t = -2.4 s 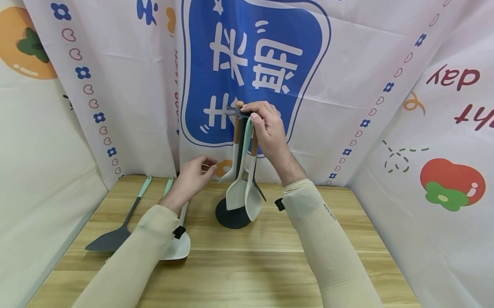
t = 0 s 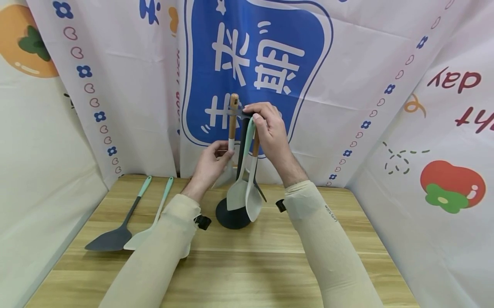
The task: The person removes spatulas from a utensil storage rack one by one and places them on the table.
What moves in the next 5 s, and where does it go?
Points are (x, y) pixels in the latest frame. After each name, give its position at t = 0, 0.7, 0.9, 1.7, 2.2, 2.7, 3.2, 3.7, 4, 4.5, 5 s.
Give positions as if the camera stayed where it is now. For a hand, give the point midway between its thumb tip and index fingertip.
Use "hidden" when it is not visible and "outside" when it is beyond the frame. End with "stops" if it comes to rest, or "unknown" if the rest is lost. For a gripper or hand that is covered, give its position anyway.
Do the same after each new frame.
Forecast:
white spatula with wooden handle: (232, 147) (226, 150) (224, 154) (216, 167) (211, 178) (210, 190) (210, 203) (210, 211) (210, 212) (210, 215) (209, 217)
left hand: (226, 148) (220, 148) (219, 150) (212, 161) (207, 170) (205, 181) (207, 192) (207, 199) (207, 202) (205, 204) (206, 206)

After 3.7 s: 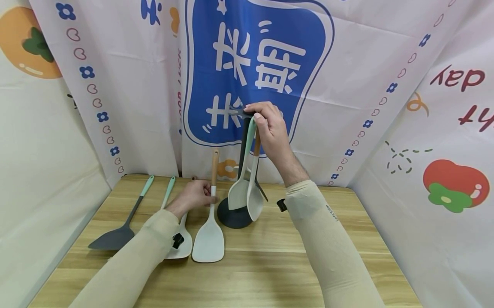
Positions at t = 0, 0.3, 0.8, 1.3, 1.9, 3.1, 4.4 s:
left hand: (209, 199) (208, 201) (207, 204) (208, 206) (206, 209) (214, 154) (244, 116)
right hand: (244, 111) (244, 112) (244, 112) (244, 112) (245, 112) (245, 112) (258, 110)

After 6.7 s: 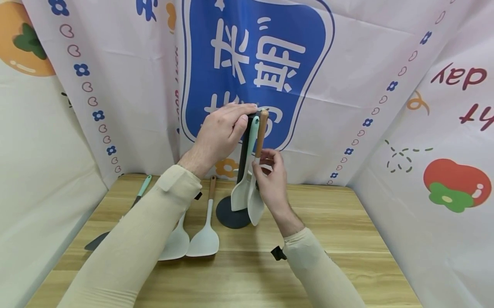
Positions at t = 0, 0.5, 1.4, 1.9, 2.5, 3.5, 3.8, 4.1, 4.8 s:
white spatula with wooden handle: (255, 170) (260, 171) (269, 183) (273, 192) (275, 201) (268, 215) (268, 219) (267, 222) (267, 225)
right hand: (250, 156) (257, 157) (263, 168) (267, 175) (270, 182) (262, 193) (262, 196) (261, 199) (260, 204)

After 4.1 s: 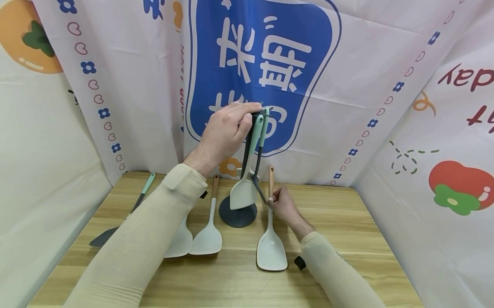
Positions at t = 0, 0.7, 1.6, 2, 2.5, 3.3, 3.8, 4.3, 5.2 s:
dark gray spatula with mint handle: (258, 163) (258, 163) (258, 163) (258, 163) (258, 163) (258, 163) (258, 163) (259, 163) (268, 160)
right hand: (264, 198) (263, 203) (261, 205) (262, 193) (264, 176) (259, 152) (252, 149) (253, 150) (263, 149)

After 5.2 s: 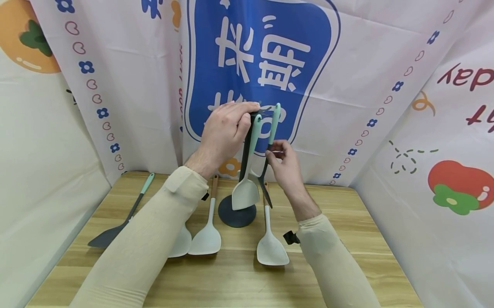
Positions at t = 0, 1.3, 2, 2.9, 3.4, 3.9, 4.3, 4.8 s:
dark gray spatula with mint handle: (267, 160) (287, 175) (295, 187) (298, 209) (297, 218) (293, 223) stops
right hand: (262, 149) (280, 165) (288, 177) (289, 194) (288, 202) (284, 207) stops

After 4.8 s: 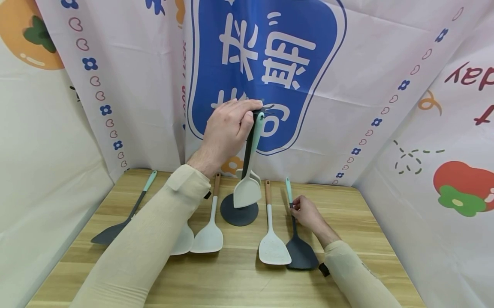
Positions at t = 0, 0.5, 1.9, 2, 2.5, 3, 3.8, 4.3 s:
right hand: (284, 207) (283, 209) (273, 181) (272, 178) (265, 165) (256, 156) (245, 150) (245, 152)

